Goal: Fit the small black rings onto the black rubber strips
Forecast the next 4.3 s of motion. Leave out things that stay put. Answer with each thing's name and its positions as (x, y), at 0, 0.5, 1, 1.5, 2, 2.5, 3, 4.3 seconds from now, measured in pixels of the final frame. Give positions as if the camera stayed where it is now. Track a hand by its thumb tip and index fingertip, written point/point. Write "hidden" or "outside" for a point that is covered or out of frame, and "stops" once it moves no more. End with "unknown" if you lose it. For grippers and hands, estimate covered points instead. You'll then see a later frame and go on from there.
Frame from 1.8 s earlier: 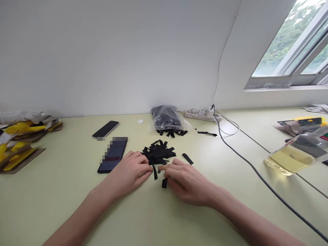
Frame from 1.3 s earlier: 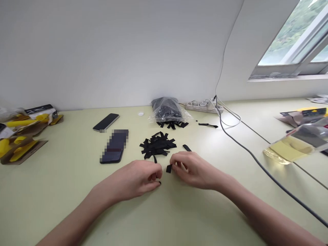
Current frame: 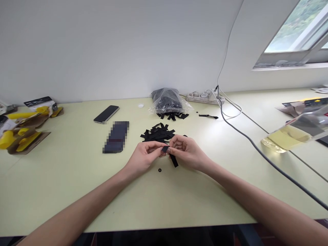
black rubber strip: (172, 156) (175, 158) (167, 147) (166, 149) hidden hidden hidden (167, 156)
small black ring: (159, 170) (159, 170) (159, 170) (159, 170) hidden hidden hidden (165, 155)
left hand: (167, 148)/(169, 148) (168, 147)/(168, 152) (166, 147)/(165, 146) (164, 150)/(165, 150) (161, 167)/(161, 174) (156, 174)/(156, 177) (163, 172)/(165, 174) (164, 153)/(169, 156)
right hand: (167, 148)/(170, 150) (166, 151)/(170, 151) (167, 148)/(167, 150) (168, 150)/(168, 154) (173, 148)/(172, 152) (172, 149)/(172, 153) (171, 152)/(172, 158) (171, 155)/(169, 159)

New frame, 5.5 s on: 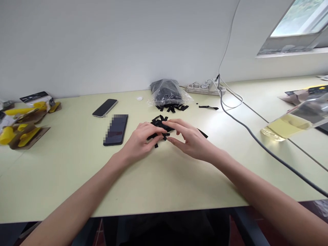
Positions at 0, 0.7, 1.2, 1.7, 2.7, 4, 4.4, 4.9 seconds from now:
left hand: (162, 135)/(166, 133) (157, 120)/(158, 121) (167, 131)/(167, 131) (168, 136)/(168, 136) (167, 137)/(169, 136) (162, 136)/(165, 133) (161, 137)/(163, 122) (167, 138)/(167, 130)
right hand: (170, 137)/(162, 126) (172, 139)/(175, 144) (171, 137)/(169, 139) (169, 140)/(169, 141) (169, 138)/(167, 139) (175, 137)/(175, 142) (175, 138)/(176, 142) (168, 140)/(170, 145)

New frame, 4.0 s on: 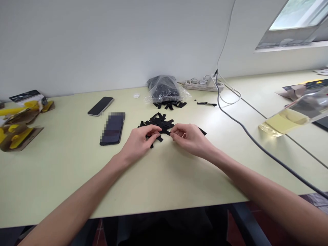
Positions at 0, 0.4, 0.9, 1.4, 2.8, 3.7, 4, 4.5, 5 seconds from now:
black rubber strip: (166, 133) (167, 133) (165, 137) (165, 137) (185, 127) stops
black rubber strip: hidden hidden hidden hidden hidden (165, 137) (167, 142) (165, 144) (165, 145)
left hand: (160, 134)/(163, 131) (159, 136)/(160, 120) (165, 137)/(164, 128) (164, 137)/(166, 129) (154, 132)/(155, 132) (163, 139)/(168, 133) (156, 132)/(160, 131) (157, 137)/(161, 136) (150, 129)/(154, 127)
right hand: (173, 135)/(173, 140) (173, 136)/(174, 140) (166, 138)/(168, 143) (166, 137)/(165, 143) (191, 117)/(194, 122) (169, 138)/(166, 138) (173, 139)/(167, 142) (172, 142)/(171, 147) (172, 143)/(171, 148)

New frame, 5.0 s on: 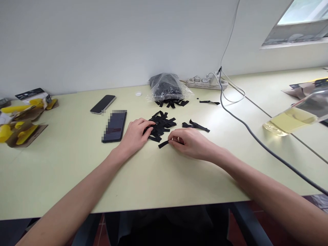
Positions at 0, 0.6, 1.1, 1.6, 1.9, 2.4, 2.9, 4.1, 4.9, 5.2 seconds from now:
black rubber strip: (166, 143) (166, 143) (166, 142) (166, 142) (166, 142) (166, 141) (167, 133) stops
left hand: (152, 127)/(156, 125) (154, 127)/(157, 127) (152, 129)/(155, 129) (150, 131)/(152, 130) (152, 129)/(154, 131) (151, 128)/(153, 130) (166, 133)/(167, 135) (169, 138)/(168, 138) (165, 135)/(166, 135) (164, 134)/(165, 135)
right hand: (173, 141)/(172, 146) (173, 141)/(173, 146) (173, 141)/(173, 146) (174, 141)/(175, 146) (173, 141)/(173, 145) (172, 141)/(172, 144) (168, 137)/(168, 138) (170, 135)/(170, 140) (169, 135)/(166, 137) (171, 134)/(169, 138)

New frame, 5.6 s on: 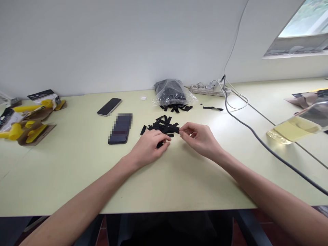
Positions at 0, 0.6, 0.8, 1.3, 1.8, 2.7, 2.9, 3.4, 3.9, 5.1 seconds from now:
black rubber strip: (178, 131) (179, 129) (179, 130) (174, 135) (175, 144) (183, 132) (192, 135) hidden hidden hidden
left hand: (168, 143)/(171, 142) (151, 131)/(153, 134) (153, 133)/(154, 136) (163, 137)/(163, 139) (171, 138)/(172, 136) (156, 127)/(160, 127) (148, 125)/(151, 124) (152, 131)/(155, 131) (160, 136)/(161, 137) (161, 128)/(160, 130)
right hand: (181, 132)/(180, 136) (184, 131)/(182, 134) (182, 131)/(181, 135) (178, 135)/(176, 139) (172, 140)/(173, 146) (186, 133)/(185, 137) (195, 131)/(200, 136) (184, 130)/(186, 130) (176, 137)/(176, 137) (177, 136)/(171, 138)

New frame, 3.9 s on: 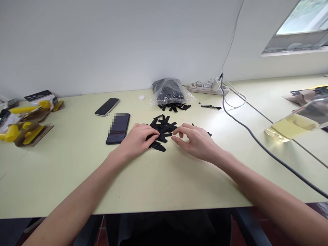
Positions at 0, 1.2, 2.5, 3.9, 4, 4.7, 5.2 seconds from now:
left hand: (158, 135)/(159, 136) (158, 128)/(157, 129) (162, 132)/(161, 134) (173, 140)/(172, 137) (169, 136)/(170, 137) (161, 134)/(165, 133) (160, 141)/(160, 144)
right hand: (173, 137)/(174, 136) (175, 136)/(169, 137) (172, 142)/(169, 144) (172, 138)/(172, 141) (172, 138)/(171, 140) (175, 137)/(176, 140) (174, 138)/(175, 142)

